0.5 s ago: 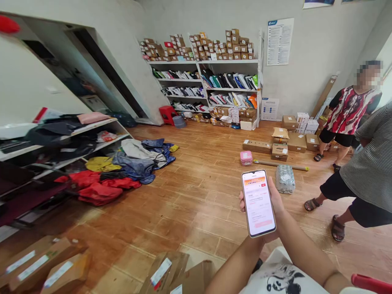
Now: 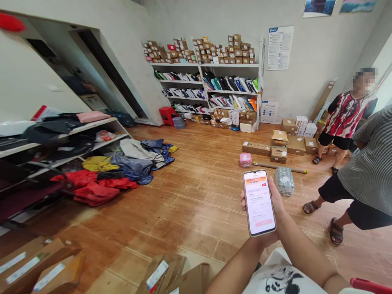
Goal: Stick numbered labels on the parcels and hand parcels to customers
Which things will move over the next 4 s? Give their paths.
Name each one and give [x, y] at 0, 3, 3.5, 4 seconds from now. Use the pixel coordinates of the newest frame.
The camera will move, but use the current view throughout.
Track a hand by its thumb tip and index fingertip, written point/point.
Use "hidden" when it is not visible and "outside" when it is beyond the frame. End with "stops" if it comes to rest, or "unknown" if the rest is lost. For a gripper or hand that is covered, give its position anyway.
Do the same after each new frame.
smartphone: [259, 203] [194, 130] [165, 127] [120, 127]
right hand: [268, 175]/[245, 187] [192, 124]/[185, 128] [162, 125]/[157, 129] [118, 125]/[110, 126]

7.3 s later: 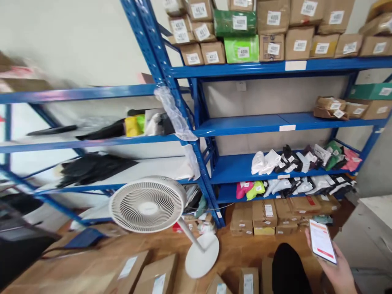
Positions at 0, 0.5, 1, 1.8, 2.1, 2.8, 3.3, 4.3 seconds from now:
smartphone: [322, 241] [308, 133] [295, 118] stops
brown cardboard box 4002: [336, 16] [336, 16] [336, 16] [328, 7] [329, 9] [359, 18] stops
right hand: [329, 243]/[318, 228] [315, 132]/[303, 129] [301, 113]/[303, 117] [312, 4]/outside [311, 8]/outside [339, 22]/[342, 13] [316, 48]/[317, 34] [322, 49]/[325, 20]

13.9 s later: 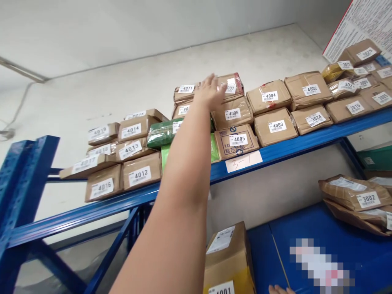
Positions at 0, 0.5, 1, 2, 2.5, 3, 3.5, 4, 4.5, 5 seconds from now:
smartphone: [318, 265] [318, 265] [318, 265] [318, 265] outside hidden hidden hidden hidden hidden
yellow-taped cardboard box 4001: [228, 261] [228, 261] [228, 261] [225, 289] hidden hidden hidden hidden hidden hidden
left hand: [227, 86]/[220, 78] [237, 85]/[224, 88] [217, 129]/[213, 119] outside unknown

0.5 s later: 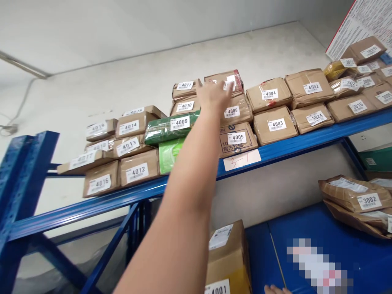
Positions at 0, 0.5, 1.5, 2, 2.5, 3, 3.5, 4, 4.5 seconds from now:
yellow-taped cardboard box 4001: [225, 261] [225, 261] [220, 288] hidden hidden hidden hidden hidden hidden
left hand: [235, 81]/[222, 85] [213, 126]/[210, 115] outside unknown

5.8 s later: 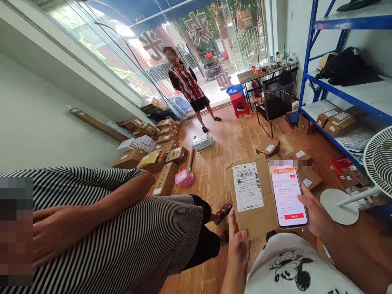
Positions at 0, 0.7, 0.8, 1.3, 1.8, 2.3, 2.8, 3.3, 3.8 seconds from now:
right hand: [294, 195]/[287, 182] [293, 195]/[288, 176] [294, 195]/[289, 174] [293, 195]/[287, 180] [293, 202]/[287, 184] [294, 214]/[290, 182] [296, 217]/[290, 184] [295, 225]/[290, 185] [296, 228]/[291, 186]

